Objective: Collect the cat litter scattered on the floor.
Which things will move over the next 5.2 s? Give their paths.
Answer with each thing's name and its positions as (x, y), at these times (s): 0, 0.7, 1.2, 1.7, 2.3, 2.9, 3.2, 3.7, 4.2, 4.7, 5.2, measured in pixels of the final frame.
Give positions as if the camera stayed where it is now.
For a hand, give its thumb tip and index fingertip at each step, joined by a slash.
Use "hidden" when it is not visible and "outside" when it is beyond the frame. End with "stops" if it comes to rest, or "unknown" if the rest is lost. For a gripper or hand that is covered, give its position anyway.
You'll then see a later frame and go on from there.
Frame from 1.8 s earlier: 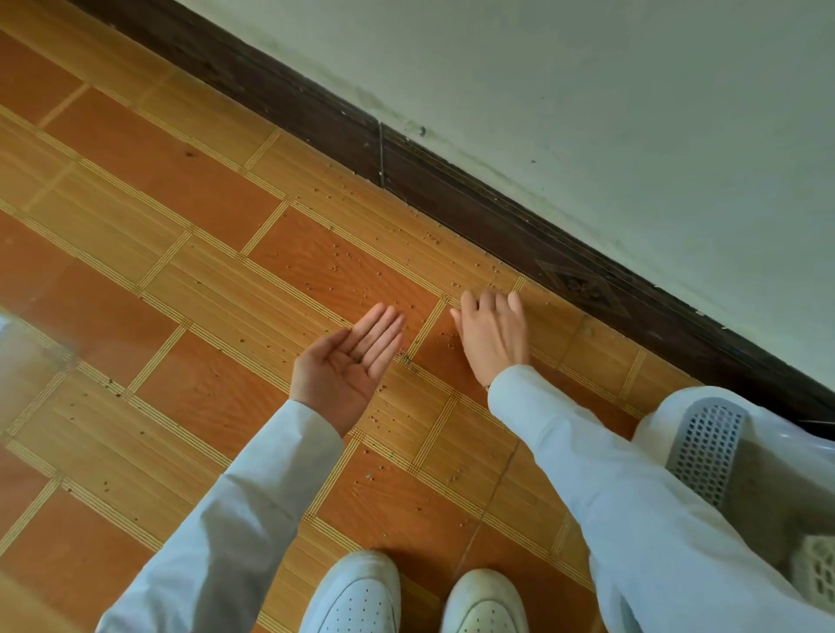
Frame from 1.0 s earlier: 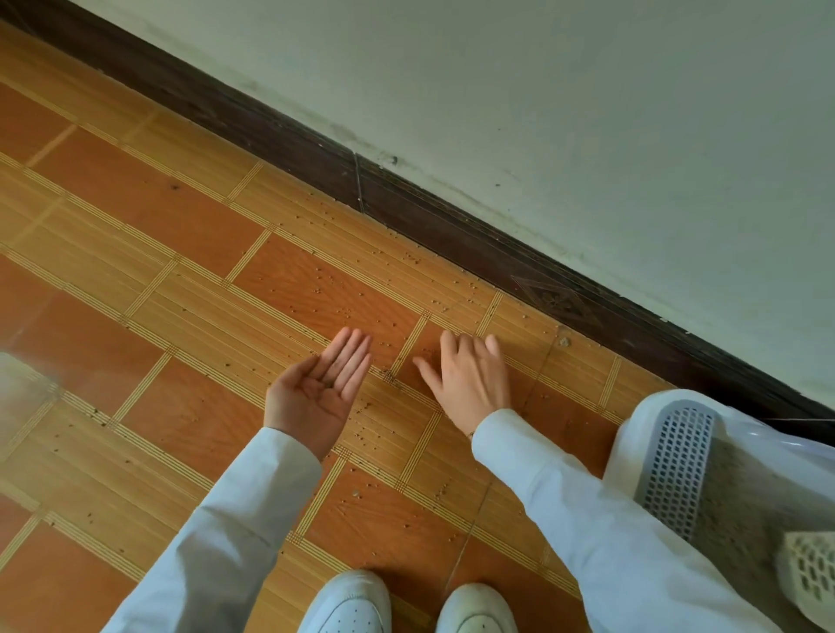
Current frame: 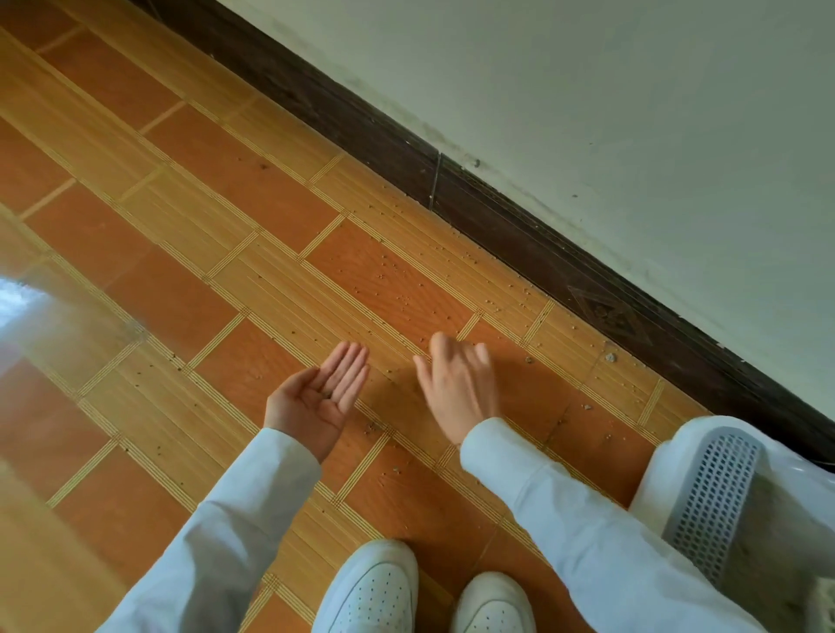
handful of grey cat litter bits: hidden hidden (372, 387) (391, 385) (394, 366) (425, 379) (453, 384) (452, 387) (442, 389) (458, 394) (439, 378)
left hand: (326, 369)/(360, 349) (339, 378)/(377, 359) (374, 361)/(411, 350) (396, 358)/(432, 351) (398, 344)/(434, 337) (432, 355)/(465, 352) (459, 361)/(497, 360) (461, 363)/(499, 364) (447, 376)/(485, 372) (463, 379)/(503, 379) (443, 362)/(482, 358)
right hand: (419, 352)/(435, 352) (360, 378)/(366, 380) (465, 355)/(491, 355) (429, 352)/(435, 357) (493, 306)/(494, 299) (524, 330)/(529, 339) (610, 346)/(630, 359) (559, 338)/(569, 339) (554, 404)/(582, 420) (558, 416)/(563, 395) (535, 349)/(552, 345)

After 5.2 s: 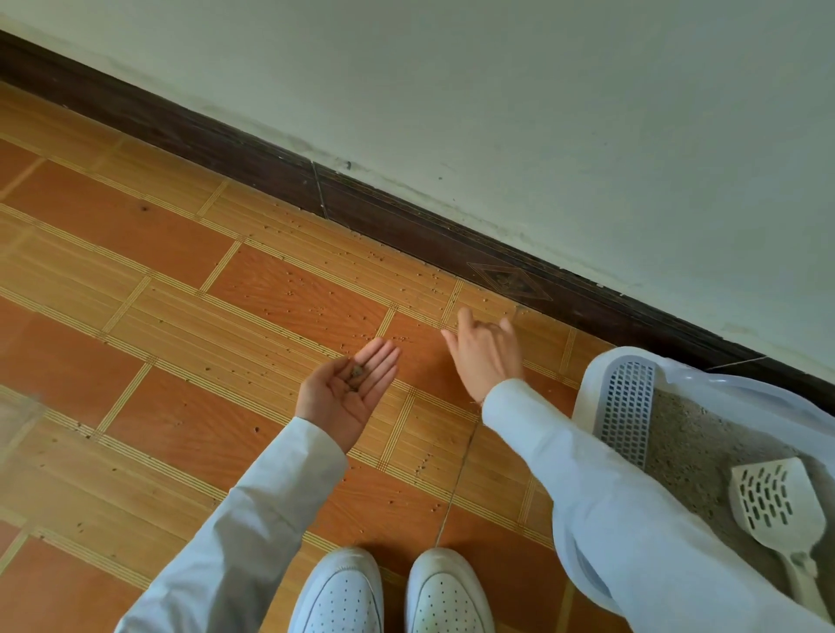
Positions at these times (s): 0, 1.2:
right hand: (446, 326)/(463, 318) (513, 376)/(527, 354)

